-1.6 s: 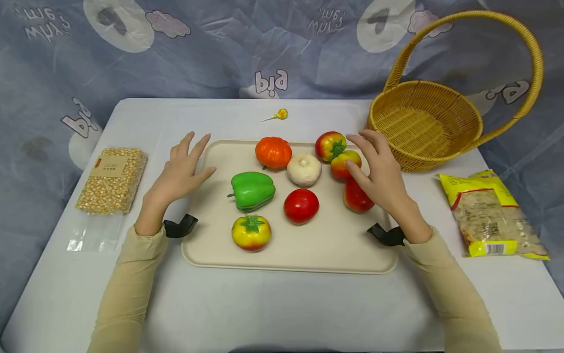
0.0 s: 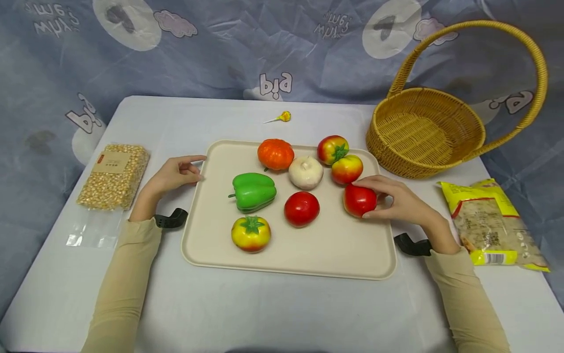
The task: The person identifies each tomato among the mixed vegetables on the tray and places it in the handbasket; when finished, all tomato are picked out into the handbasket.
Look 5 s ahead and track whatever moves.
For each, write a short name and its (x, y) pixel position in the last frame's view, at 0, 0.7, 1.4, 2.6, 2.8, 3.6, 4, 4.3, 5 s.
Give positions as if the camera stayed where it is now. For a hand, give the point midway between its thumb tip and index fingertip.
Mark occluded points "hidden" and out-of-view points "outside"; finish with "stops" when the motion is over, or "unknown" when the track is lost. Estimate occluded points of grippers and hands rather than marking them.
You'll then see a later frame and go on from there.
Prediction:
red tomato: (360, 199) (375, 193) (407, 143) (406, 130) (405, 130) (402, 126) stops
right hand: (366, 202) (382, 195) (417, 145) (412, 125) (410, 125) (426, 121) (434, 119) (432, 122) (379, 149)

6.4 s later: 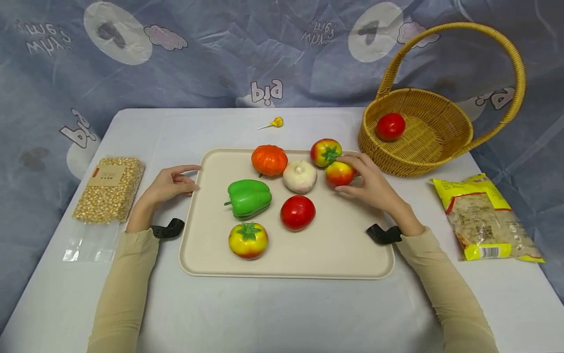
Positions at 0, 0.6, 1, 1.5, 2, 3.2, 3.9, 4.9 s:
yellow-red tomato: (339, 174) (350, 160) (368, 146) (387, 131) (392, 129) (390, 125) stops
right hand: (343, 176) (357, 163) (374, 147) (393, 130) (398, 127) (398, 123) (402, 124) (406, 128)

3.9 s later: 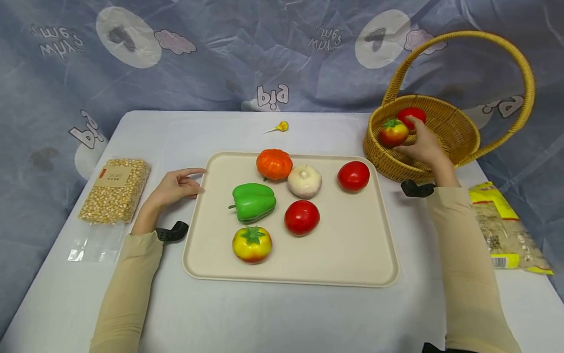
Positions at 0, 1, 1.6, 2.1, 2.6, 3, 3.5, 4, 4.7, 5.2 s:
red tomato with yellow top: (353, 176) (353, 176) (353, 176) (353, 176) (353, 177) (353, 179) (355, 174) (374, 158) (408, 135) (423, 131)
right hand: (408, 131) (412, 135) (382, 157) (364, 170) (357, 177) (356, 182) (359, 177) (381, 159) (412, 134) (429, 127)

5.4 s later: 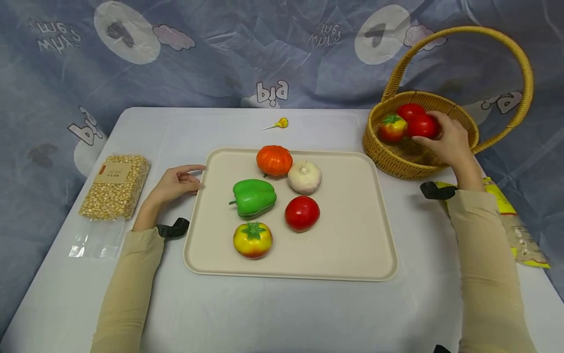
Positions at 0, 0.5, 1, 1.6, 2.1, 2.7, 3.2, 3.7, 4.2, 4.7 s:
right hand: (429, 123) (427, 126) (425, 128) (428, 125) (433, 122) (406, 136) (370, 161) (336, 188) (312, 212) (307, 221)

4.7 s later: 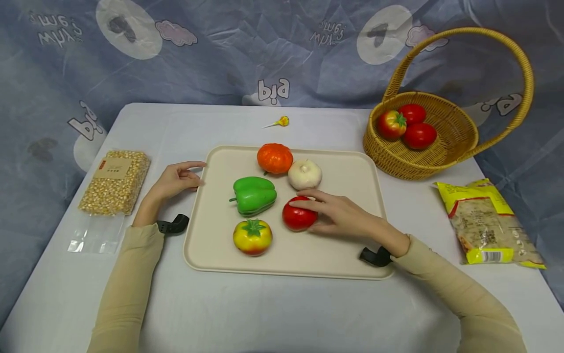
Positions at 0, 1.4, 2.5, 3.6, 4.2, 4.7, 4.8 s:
red tomato: (300, 214) (355, 171) (405, 136) (412, 141) stops
right hand: (307, 219) (365, 176) (413, 134) (421, 138) stops

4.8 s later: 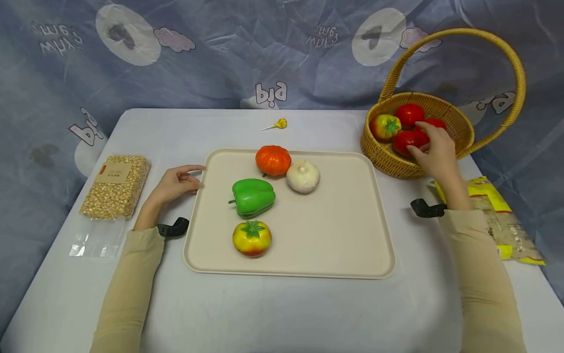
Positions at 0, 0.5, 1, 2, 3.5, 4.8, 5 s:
yellow tomato with green leaves: (252, 239) (252, 239) (252, 239) (252, 239) (252, 243) (296, 213) (311, 198)
right hand: (419, 134) (402, 136) (374, 150) (297, 201) (254, 249) (300, 221) (315, 206)

